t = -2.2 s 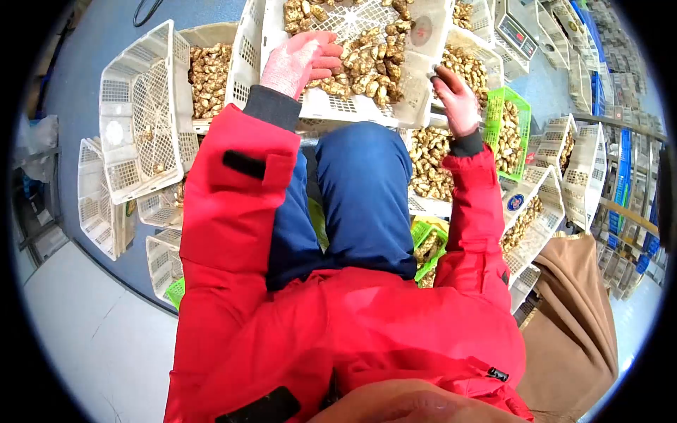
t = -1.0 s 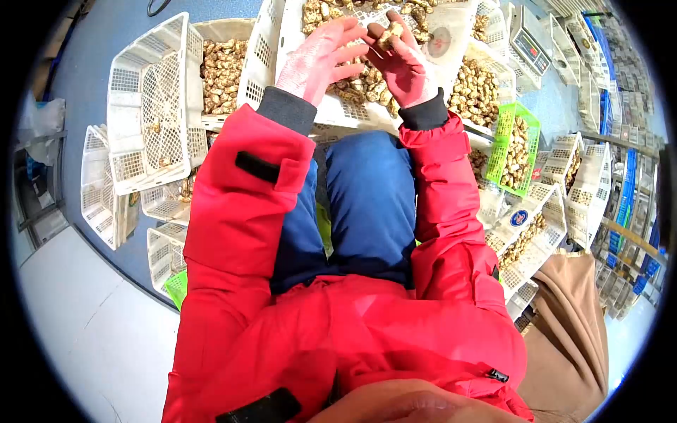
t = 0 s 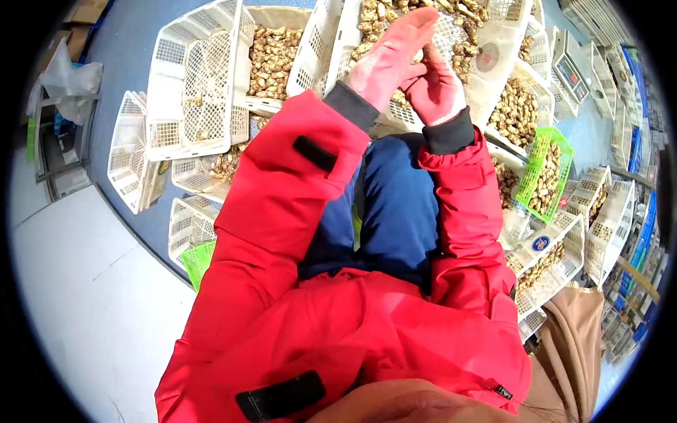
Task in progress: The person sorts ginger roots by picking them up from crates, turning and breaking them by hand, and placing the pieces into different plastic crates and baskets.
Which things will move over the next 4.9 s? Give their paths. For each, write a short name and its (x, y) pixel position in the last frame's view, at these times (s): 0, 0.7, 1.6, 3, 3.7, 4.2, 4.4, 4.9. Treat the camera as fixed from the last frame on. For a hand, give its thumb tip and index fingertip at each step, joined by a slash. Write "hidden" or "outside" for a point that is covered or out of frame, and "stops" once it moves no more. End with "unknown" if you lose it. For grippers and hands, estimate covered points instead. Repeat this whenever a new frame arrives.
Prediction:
pale knobby ginger piece: (417, 55) (410, 44) (443, 50) (429, 45) (436, 48) (409, 43) (410, 43) (422, 47)
left hand: (423, 44)/(432, 14) (362, 10)/(409, 2) (396, 38)/(401, 44) (406, 39)/(416, 73) (393, 18)/(414, 12) (355, 21)/(390, 8) (355, 21)/(389, 11) (373, 18)/(405, 15)
right hand: (430, 61)/(423, 36) (427, 52)/(415, 32) (446, 60)/(443, 38) (441, 55)/(432, 27) (439, 53)/(434, 36) (408, 56)/(408, 37) (408, 56)/(410, 37) (435, 54)/(429, 34)

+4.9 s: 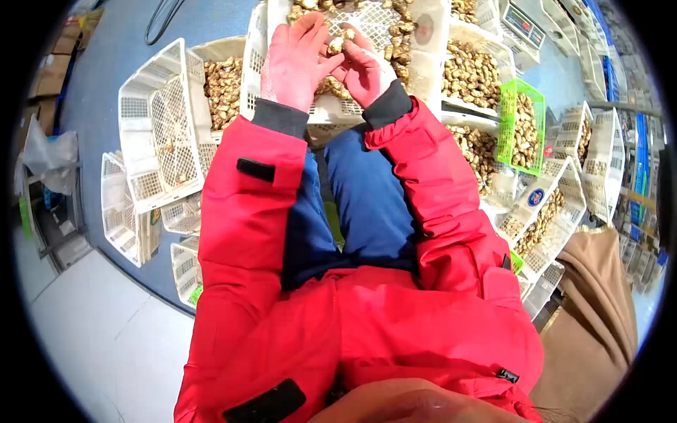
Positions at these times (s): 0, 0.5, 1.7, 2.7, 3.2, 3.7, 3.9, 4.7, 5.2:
pale knobby ginger piece: (340, 41) (354, 47) hidden (554, 125) (559, 147) (559, 145) (559, 145) (560, 142) hidden
left hand: (278, 32)/(309, 18) (292, 38)/(311, 36) (314, 41)/(320, 45) (255, 28)/(270, 29) (262, 31)/(280, 31) (267, 33)/(281, 36) (254, 38)/(270, 40) (283, 28)/(297, 31) (275, 31)/(287, 35)
right hand: (352, 44)/(344, 26) (360, 53)/(357, 30) (527, 135)/(528, 129) (556, 125)/(555, 120) (563, 146)/(562, 142) (540, 128)/(542, 125) (528, 111)/(531, 107) (559, 144)/(558, 139) (533, 128)/(534, 123)

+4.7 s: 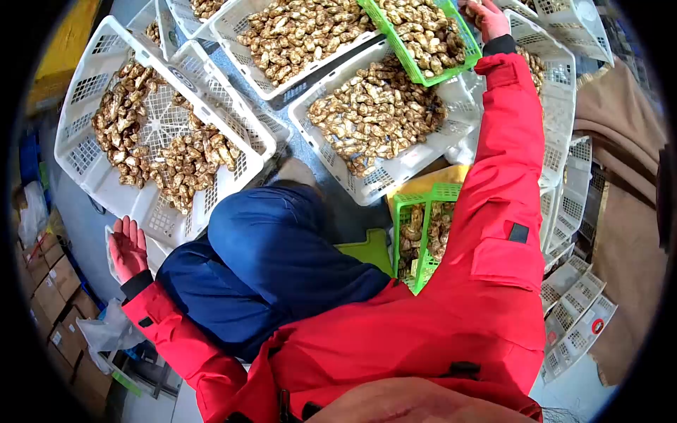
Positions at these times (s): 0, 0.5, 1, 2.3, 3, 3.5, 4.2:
small brown ginger piece: hidden hidden hidden hidden hidden (157, 177) (138, 197)
left hand: (111, 238)/(119, 221) (112, 240)/(121, 223) (113, 238)/(121, 220) (129, 316)/(124, 305) (106, 267)/(103, 252) (105, 252)/(106, 234) (115, 242)/(119, 221)
right hand: (472, 7)/(467, 2) (425, 12)/(424, 5) (422, 39)/(432, 33) (107, 254)/(110, 247) (177, 154)/(174, 131) (158, 179)/(154, 165) (144, 207)/(135, 194)

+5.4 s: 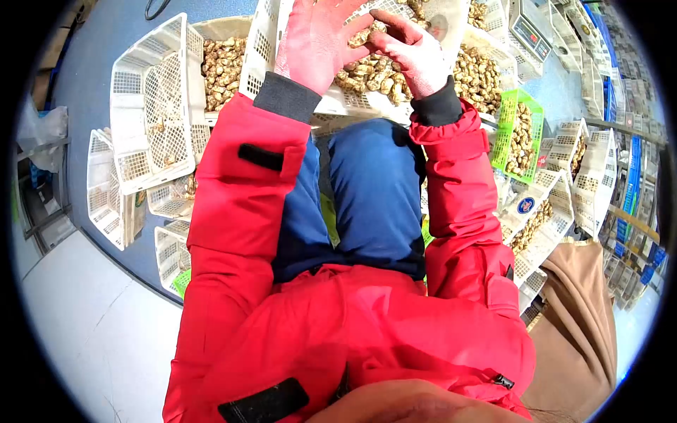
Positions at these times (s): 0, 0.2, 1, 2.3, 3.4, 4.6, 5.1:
tan ginger piece: hidden hidden hidden (385, 20) (459, 60) hidden hidden
left hand: outside outside (300, 5)/(330, 5) (362, 27)/(378, 47) (338, 19)/(349, 25) (292, 12)/(313, 9) (301, 6)/(321, 5)
right hand: (381, 40)/(377, 17) (379, 42)/(378, 17) (375, 50)/(380, 38) (389, 29)/(383, 6) (462, 69)/(454, 49) (465, 81)/(459, 71) (370, 39)/(367, 25)

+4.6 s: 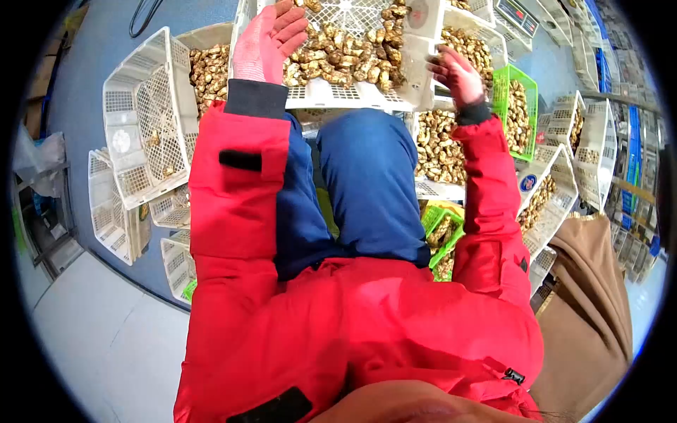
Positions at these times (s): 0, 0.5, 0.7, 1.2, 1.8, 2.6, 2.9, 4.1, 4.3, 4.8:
small pale ginger piece: hidden (344, 28) (362, 27) (442, 54) hidden hidden hidden hidden hidden hidden
left hand: (265, 12)/(286, 7) (273, 5)/(294, 2) (284, 8)/(304, 5) (272, 4)/outside (269, 4)/(297, 2) (279, 6)/(303, 6) (276, 8)/(299, 6) (292, 5)/(312, 9) (281, 1)/(304, 4) (289, 9)/(309, 9)
right hand: (450, 61)/(444, 51) (351, 30)/(346, 17) (376, 27)/(368, 11) (442, 63)/(441, 45) (344, 43)/(352, 38) (454, 92)/(455, 78) (358, 43)/(361, 34) (402, 65)/(399, 49) (367, 55)/(357, 45) (400, 55)/(388, 40)

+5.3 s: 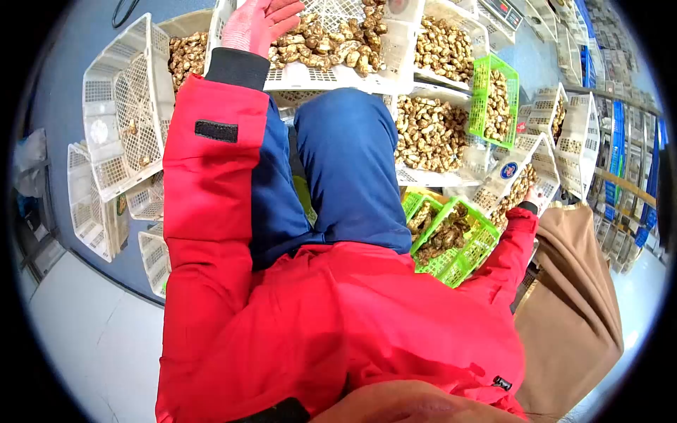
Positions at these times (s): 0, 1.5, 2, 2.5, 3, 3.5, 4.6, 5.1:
small pale ginger piece: hidden (347, 29) (498, 81) (470, 61) hidden hidden hidden hidden
left hand: outside outside outside outside outside outside (328, 10)/outside (326, 15)/outside
right hand: (533, 169)/(539, 165) (360, 29)/(347, 19) (497, 85)/(502, 76) (483, 63)/(472, 48) (509, 94)/(514, 96) outside (359, 13)/outside (363, 12)/outside

